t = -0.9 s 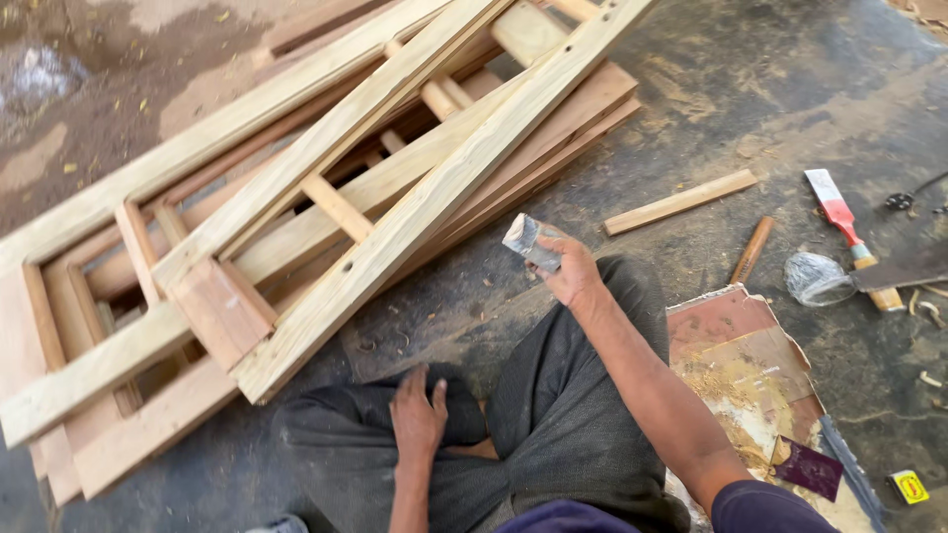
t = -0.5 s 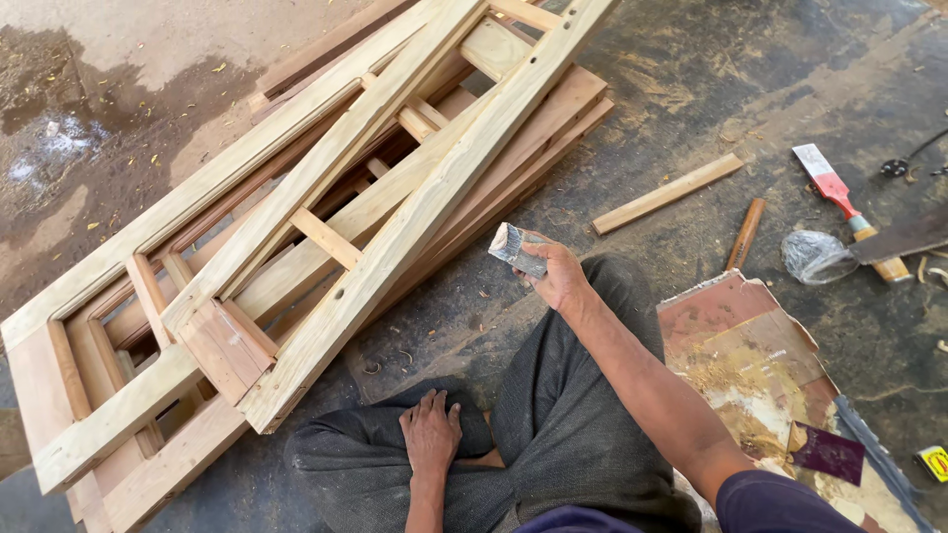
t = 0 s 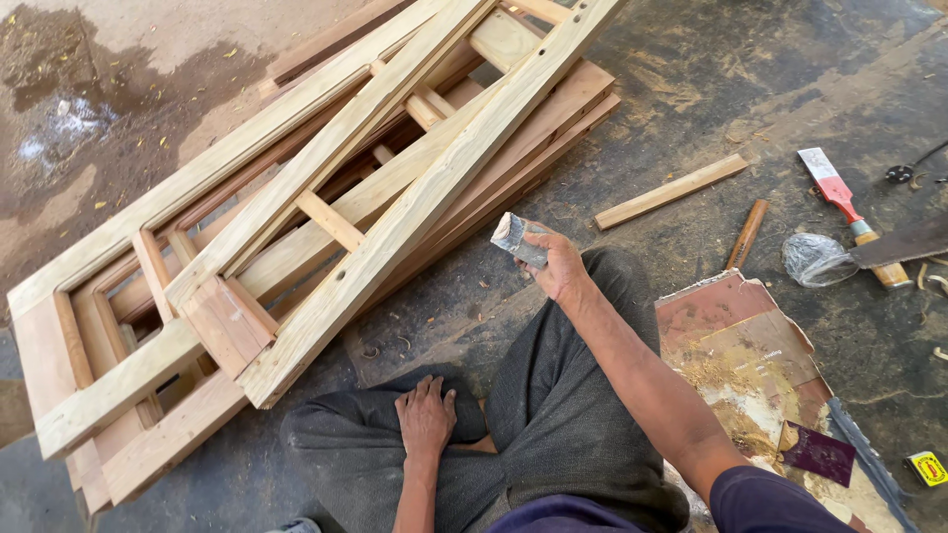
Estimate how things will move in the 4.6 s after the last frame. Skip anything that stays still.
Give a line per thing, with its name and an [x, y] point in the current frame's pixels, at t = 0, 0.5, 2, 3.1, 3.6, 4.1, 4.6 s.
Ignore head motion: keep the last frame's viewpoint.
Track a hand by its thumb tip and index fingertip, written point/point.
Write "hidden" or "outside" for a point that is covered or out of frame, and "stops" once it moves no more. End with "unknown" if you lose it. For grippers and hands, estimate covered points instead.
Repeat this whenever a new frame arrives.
small metal putty scraper: [520, 238] [577, 212] [808, 485] [787, 482] [787, 482] hidden hidden
left hand: [450, 392]/[437, 377] [456, 396]/[443, 382] [476, 406]/[466, 393] [459, 377]/[451, 364] [431, 373]/[424, 361] [386, 295]/[338, 266] [402, 307]/[350, 299]
right hand: [530, 232]/[519, 220] [581, 227]/[586, 202] [840, 437]/[831, 413] [831, 506]/[823, 495] unknown

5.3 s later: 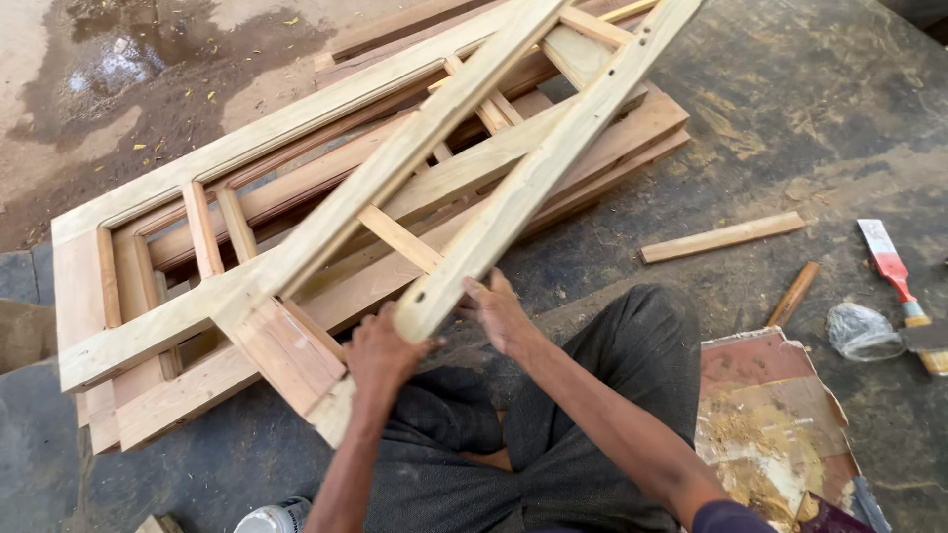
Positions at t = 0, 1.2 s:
narrow wooden frame with rungs: [496, 148] [487, 180]
left hand: [448, 349]/[391, 311] [333, 474]/[310, 468]
right hand: [462, 281]/[468, 269] [589, 348]/[581, 329]

